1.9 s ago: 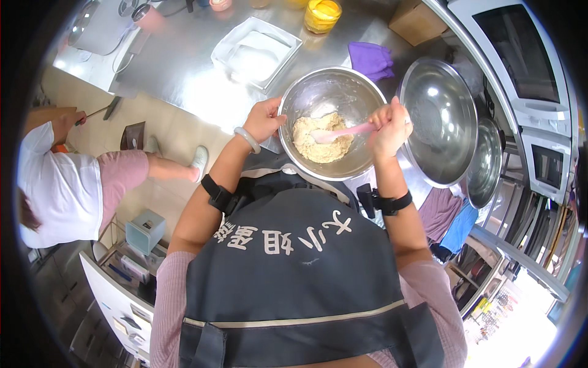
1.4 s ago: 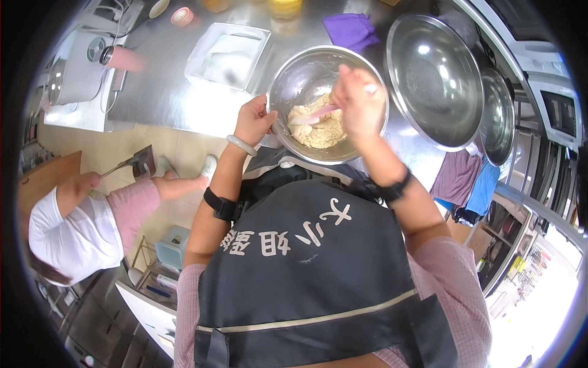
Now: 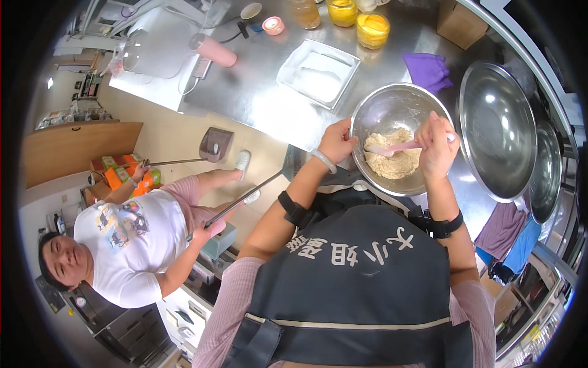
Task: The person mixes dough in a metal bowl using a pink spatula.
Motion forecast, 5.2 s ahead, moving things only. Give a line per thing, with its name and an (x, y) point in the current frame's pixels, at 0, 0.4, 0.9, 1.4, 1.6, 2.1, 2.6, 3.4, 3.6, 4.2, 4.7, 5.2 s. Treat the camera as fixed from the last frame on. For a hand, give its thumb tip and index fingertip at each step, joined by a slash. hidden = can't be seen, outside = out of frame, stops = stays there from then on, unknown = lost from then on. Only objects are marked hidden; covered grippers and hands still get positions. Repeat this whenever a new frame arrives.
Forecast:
metal mixing bowl with dough: (401, 140) (400, 145) (398, 152) (399, 150) (399, 150) (398, 149) (397, 149) (398, 147) stops
left hand: (356, 138)/(360, 126) (352, 144)/(357, 125) (349, 151)/(354, 135) (351, 149)/(355, 138) (350, 149)/(354, 137) (350, 149)/(355, 132) (349, 148)/(353, 135) (350, 146)/(353, 128) (351, 144)/(354, 129) (352, 145)/(355, 128) (351, 148)/(356, 130) (356, 145)/(360, 133)
right hand: (434, 113)/(434, 135) (432, 125)/(433, 148) (431, 137)/(430, 160) (433, 135)/(432, 158) (434, 135)/(432, 158) (434, 134)/(432, 157) (435, 133)/(432, 156) (437, 130)/(434, 153) (437, 130)/(435, 152) (436, 133)/(434, 157) (475, 140)/(469, 166) (459, 129)/(452, 150)

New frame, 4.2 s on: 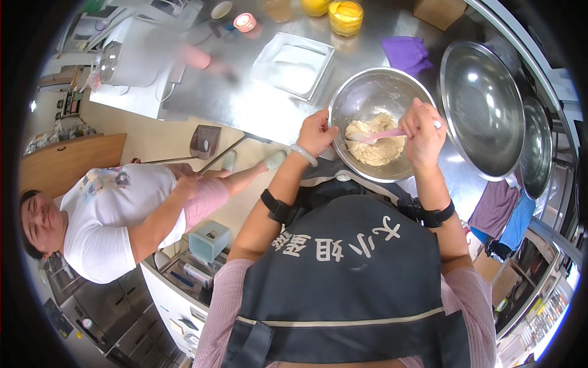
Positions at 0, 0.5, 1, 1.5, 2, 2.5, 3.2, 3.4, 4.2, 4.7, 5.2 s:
right hand: (418, 99)/(419, 122) (457, 99)/(455, 125) (440, 96)/(437, 117) (483, 84)/(479, 105) (445, 63)/(441, 75) (430, 130)/(443, 148) (446, 134)/(450, 150) (448, 118)/(456, 137) (431, 94)/(437, 116) (427, 102)/(432, 122) (436, 116)/(442, 138)

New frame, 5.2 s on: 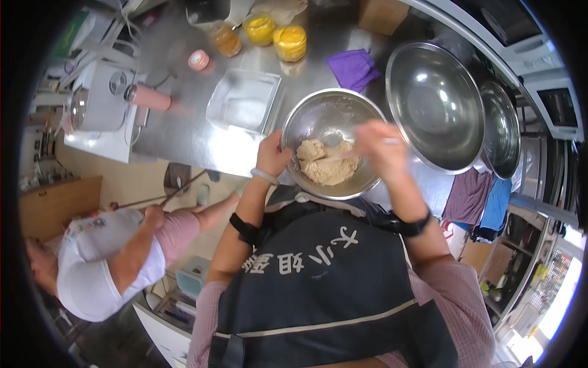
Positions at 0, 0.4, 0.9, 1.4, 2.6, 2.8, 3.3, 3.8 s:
right hand: (360, 134)/(373, 153) (380, 87)/(387, 110) (324, 62)/(337, 75) (359, 162)/(380, 162) (341, 199)/(362, 190) (343, 178)/(362, 181) (384, 117)/(385, 140) (355, 144)/(361, 159)

